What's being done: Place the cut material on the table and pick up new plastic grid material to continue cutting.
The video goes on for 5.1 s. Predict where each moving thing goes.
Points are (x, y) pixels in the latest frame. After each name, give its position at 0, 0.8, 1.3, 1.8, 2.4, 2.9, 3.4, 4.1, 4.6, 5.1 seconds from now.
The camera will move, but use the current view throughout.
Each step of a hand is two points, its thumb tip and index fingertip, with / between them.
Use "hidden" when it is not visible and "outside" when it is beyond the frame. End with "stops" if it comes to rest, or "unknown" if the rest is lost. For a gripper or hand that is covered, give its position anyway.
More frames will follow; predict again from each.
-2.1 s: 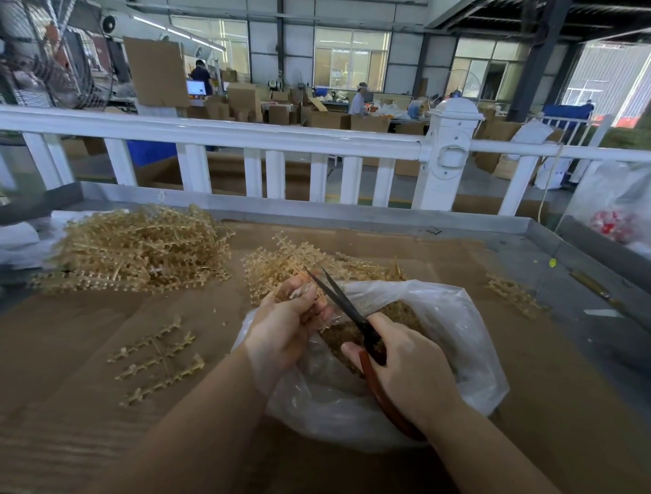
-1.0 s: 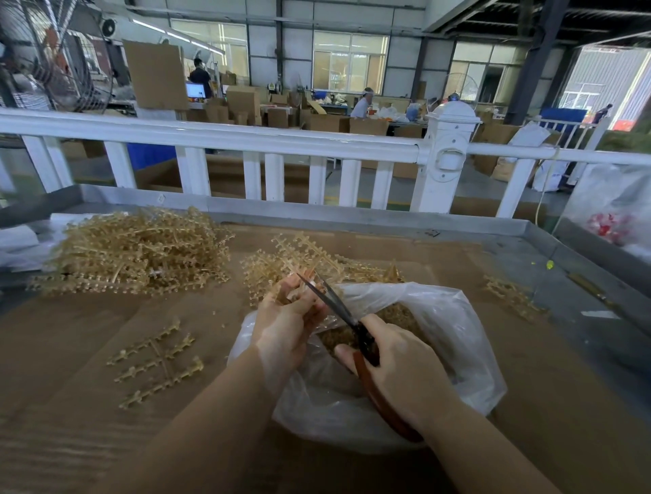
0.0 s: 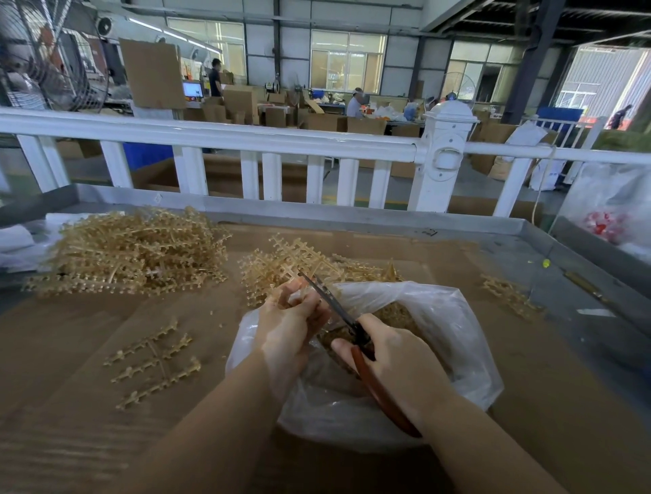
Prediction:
scissors with red-brown handles: (360, 332) (360, 333) (359, 336) (362, 339) (356, 337) (357, 338) (370, 346) (365, 341) (361, 341) (360, 338)
golden plastic grid sprig: (308, 282) (314, 289) (327, 301) (331, 304) (329, 313) (328, 314) (313, 307) (318, 311) (317, 307) (319, 316)
left hand: (317, 294)/(307, 281) (321, 304)/(310, 299) (326, 320)/(322, 309) (326, 315)/(330, 305) (321, 317)/(336, 315) (318, 316)/(333, 310) (304, 299)/(309, 298) (313, 307)/(319, 303) (307, 314)/(317, 306) (312, 313)/(325, 310)
right hand: (333, 338)/(353, 341) (334, 339)/(353, 337) (334, 342)/(348, 332) (334, 343)/(352, 342) (331, 349)/(352, 346) (332, 348)/(350, 344) (352, 360)/(361, 346) (346, 358)/(360, 346) (341, 359)/(358, 348) (340, 353)/(358, 343)

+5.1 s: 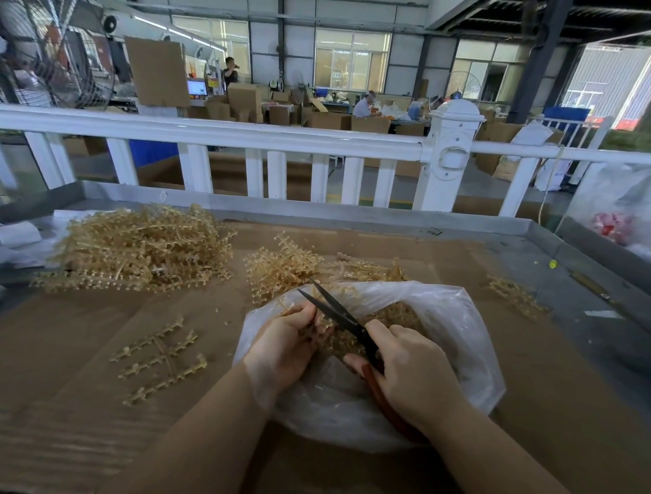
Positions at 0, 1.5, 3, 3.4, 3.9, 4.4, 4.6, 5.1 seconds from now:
scissors with red-brown handles: (365, 337) (363, 339) (361, 342) (378, 329) (371, 335) (365, 335) (363, 333) (357, 333)
left hand: (317, 311)/(330, 309) (316, 316)/(332, 309) (323, 313)/(331, 310) (332, 312)/(336, 306) stops
right hand: (345, 353)/(363, 342) (345, 355)/(359, 333) (346, 361)/(367, 348) (351, 337)/(366, 337) (346, 349)/(362, 342) (342, 347)/(357, 334) (339, 344)/(357, 336) (332, 337)/(353, 333)

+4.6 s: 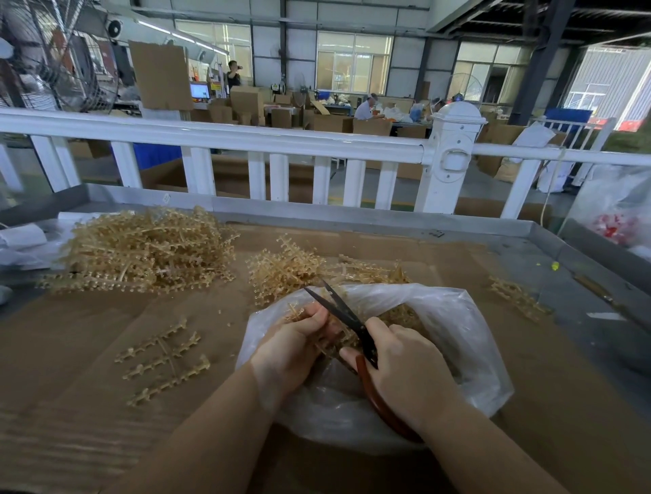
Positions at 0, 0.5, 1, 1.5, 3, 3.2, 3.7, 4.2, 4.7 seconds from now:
golden plastic grid sprig: (330, 327) (330, 324) (328, 327) (327, 326) (327, 323) (330, 322) (331, 320) (340, 315) (335, 309)
left hand: (329, 315)/(339, 315) (330, 312)/(327, 318) (323, 316)/(333, 309) (328, 315)/(336, 312) (334, 320)/(342, 315) (336, 333)/(339, 313) (328, 336)/(331, 309) (335, 317)/(336, 314) (320, 304)/(314, 298)
right hand: (341, 346)/(358, 338) (334, 338)/(355, 335) (337, 352)/(353, 326) (334, 342)/(352, 330) (337, 329)/(352, 320) (340, 334)/(358, 326) (344, 343)/(362, 334) (347, 348)/(366, 341) (349, 349)/(366, 341)

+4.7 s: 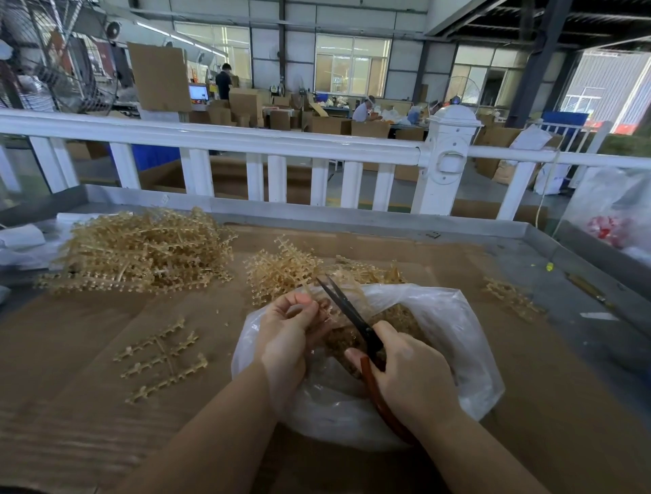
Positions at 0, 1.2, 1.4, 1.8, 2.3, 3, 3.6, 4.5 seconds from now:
scissors with red-brown handles: (369, 336) (361, 340) (361, 340) (360, 340) (360, 343) (364, 332) (358, 339) (345, 330)
left hand: (317, 303)/(311, 297) (316, 312)/(311, 300) (317, 313)/(309, 302) (317, 314)/(305, 306) (318, 319)/(308, 303) (317, 308)/(327, 308) (315, 310)/(318, 310) (321, 310)/(323, 316)
right hand: (345, 347)/(362, 339) (338, 356)/(357, 348) (337, 354)/(358, 349) (336, 352)/(360, 350) (338, 352)/(358, 347) (339, 342)/(357, 338) (335, 350)/(353, 334) (321, 335)/(342, 328)

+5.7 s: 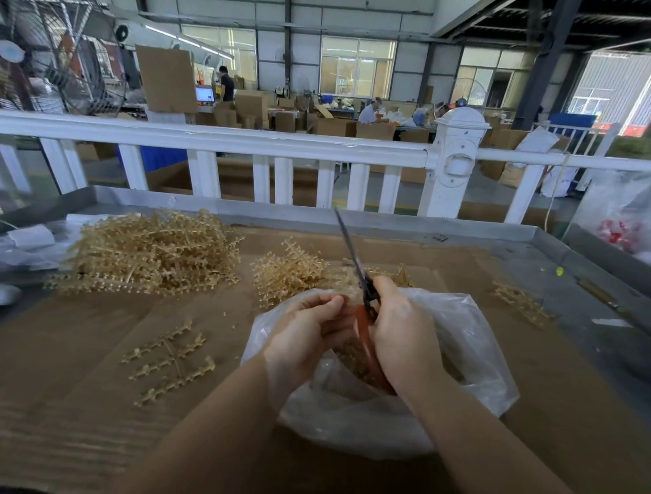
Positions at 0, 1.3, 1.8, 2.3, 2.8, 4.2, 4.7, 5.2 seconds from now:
scissors with red-brown handles: (367, 292) (394, 297) (390, 317) (379, 332) (372, 338) stops
golden plastic grid sprig: (348, 298) (356, 309) (341, 311) (324, 297) (315, 300) (314, 304) (316, 305) (322, 309)
left hand: (345, 303)/(350, 300) (369, 333)/(369, 320) (346, 312)/(340, 309) (331, 300)/(328, 301) (321, 297)/(327, 298) (330, 319)/(330, 309) (336, 324)/(338, 316) (340, 326)/(343, 324)
right hand: (356, 300)/(358, 291) (372, 314)/(370, 296) (365, 319)/(373, 320) (354, 345)/(366, 335) (350, 354)/(361, 335) (344, 351)/(363, 344) (344, 354)/(364, 349) (345, 353)/(366, 344)

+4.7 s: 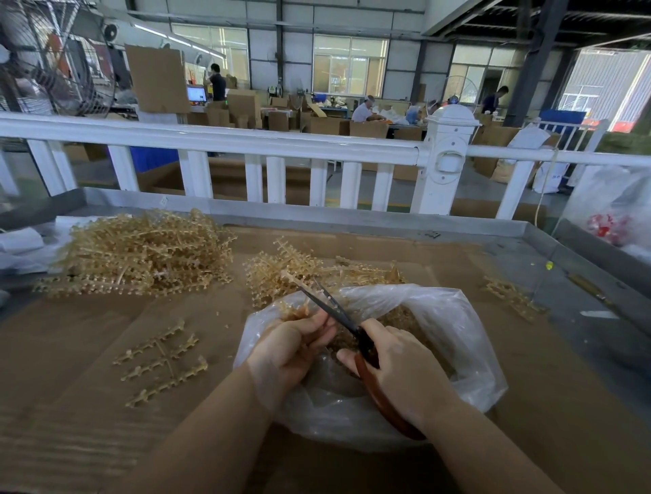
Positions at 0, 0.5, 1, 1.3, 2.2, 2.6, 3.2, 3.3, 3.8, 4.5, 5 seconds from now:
scissors with red-brown handles: (362, 336) (363, 336) (363, 337) (362, 338) (359, 335) (357, 332) (360, 334) (361, 334) (352, 331) stops
golden plastic grid sprig: (308, 303) (315, 307) (315, 307) (314, 307) (315, 315) (316, 318) (318, 321) (318, 321) (315, 323) (319, 327) (320, 329)
right hand: (336, 350)/(356, 345) (338, 349)/(358, 340) (339, 344)/(355, 339) (340, 348)/(354, 339) (334, 345)/(355, 340) (331, 339)/(352, 335) (334, 345)/(359, 345) (334, 346)/(359, 346) (325, 342)/(350, 341) (336, 331)/(347, 330) (341, 327)/(346, 326)

